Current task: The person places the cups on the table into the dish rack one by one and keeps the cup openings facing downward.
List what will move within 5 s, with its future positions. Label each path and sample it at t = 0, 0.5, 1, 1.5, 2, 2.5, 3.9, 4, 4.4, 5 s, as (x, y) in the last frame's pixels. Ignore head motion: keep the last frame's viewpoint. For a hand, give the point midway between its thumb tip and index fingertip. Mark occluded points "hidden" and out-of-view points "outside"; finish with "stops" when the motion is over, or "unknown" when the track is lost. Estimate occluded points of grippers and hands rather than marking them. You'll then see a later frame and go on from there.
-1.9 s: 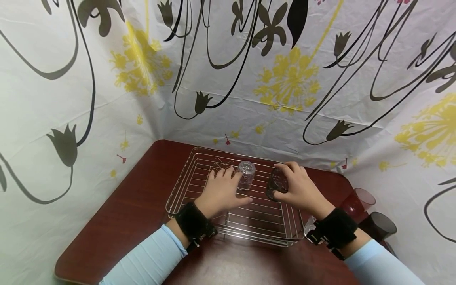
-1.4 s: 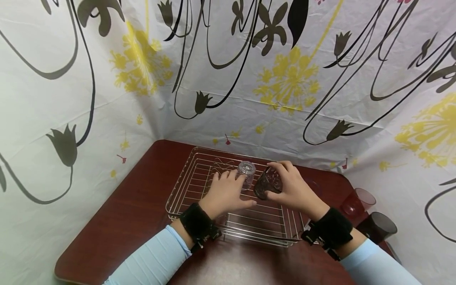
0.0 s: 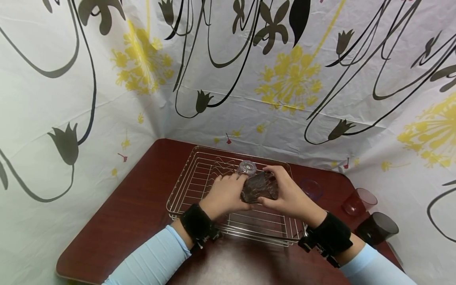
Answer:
dark smoky faceted glass: (259, 188) (260, 189) (260, 190) (259, 190) (261, 189) (263, 189) (265, 183) (266, 182) (272, 179) (278, 178)
left hand: (253, 193) (252, 196) (250, 191) (255, 189) (261, 187) (268, 187) (273, 180) (274, 181) (279, 178) (285, 179)
right hand: (264, 185) (266, 187) (268, 189) (266, 191) (265, 193) (266, 193) (305, 181) (307, 181) (317, 183) (321, 182)

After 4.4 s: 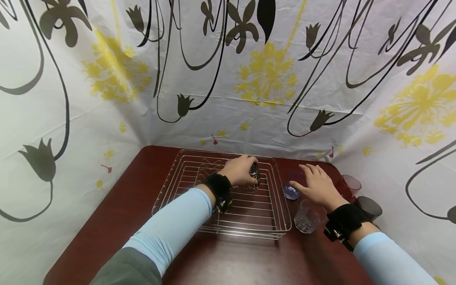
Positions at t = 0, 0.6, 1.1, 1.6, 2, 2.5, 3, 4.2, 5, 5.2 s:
dark smoky faceted glass: (254, 175) (262, 174) (261, 174) (262, 173) (264, 174) (266, 175) hidden (254, 178) stops
left hand: (261, 173) (268, 174) (267, 175) (267, 174) (269, 173) (270, 171) (278, 169) (238, 185) (233, 191) (232, 192)
right hand: (298, 174) (302, 173) (303, 175) (307, 176) (311, 177) (311, 182) (310, 186) (299, 201) (296, 209) (297, 209)

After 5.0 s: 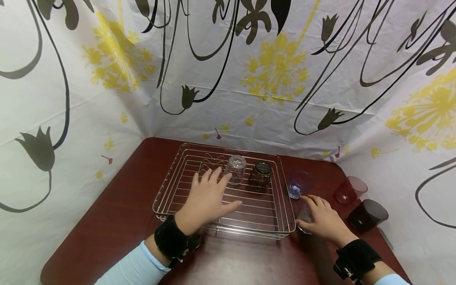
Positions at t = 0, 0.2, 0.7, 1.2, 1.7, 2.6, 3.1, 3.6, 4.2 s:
clear faceted glass: (306, 219) (306, 219) (307, 218) (314, 214) (317, 203) (309, 193) (293, 188) (276, 187) (262, 187)
right hand: (301, 210) (302, 210) (304, 211) (310, 206) (314, 196) (305, 188) (289, 183) (270, 185) (255, 184)

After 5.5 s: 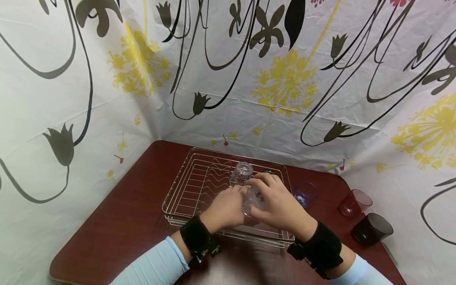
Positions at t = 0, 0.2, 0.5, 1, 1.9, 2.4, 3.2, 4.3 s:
left hand: (257, 205) (257, 206) (257, 205) (254, 203) (253, 199) (255, 198) (261, 198) (261, 197)
right hand: (250, 195) (250, 196) (253, 196) (257, 197) (261, 199) (261, 199) (261, 202) (293, 191)

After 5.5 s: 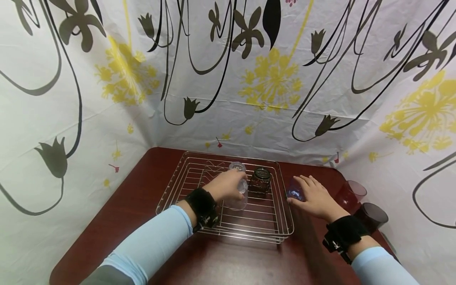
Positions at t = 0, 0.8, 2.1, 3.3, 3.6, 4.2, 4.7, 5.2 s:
left hand: (248, 190) (247, 189) (249, 185) (233, 183) (229, 187) (226, 192) (225, 194) (224, 196)
right hand: (294, 189) (300, 191) (303, 193) (297, 188) (295, 187) (294, 185) stops

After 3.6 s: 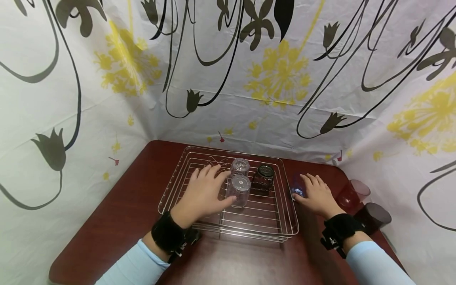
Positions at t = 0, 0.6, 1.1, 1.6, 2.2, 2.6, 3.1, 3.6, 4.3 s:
blue translucent cup: (299, 188) (299, 188) (299, 188) (299, 188) (299, 188) (299, 188) (298, 190) (300, 191) (310, 181)
left hand: (235, 185) (232, 190) (231, 193) (230, 194) (229, 195) (230, 193) (231, 194) (232, 192) (236, 189)
right hand: (301, 186) (299, 183) (298, 182) (298, 182) (297, 181) (298, 183) (298, 185) (300, 183) (309, 173)

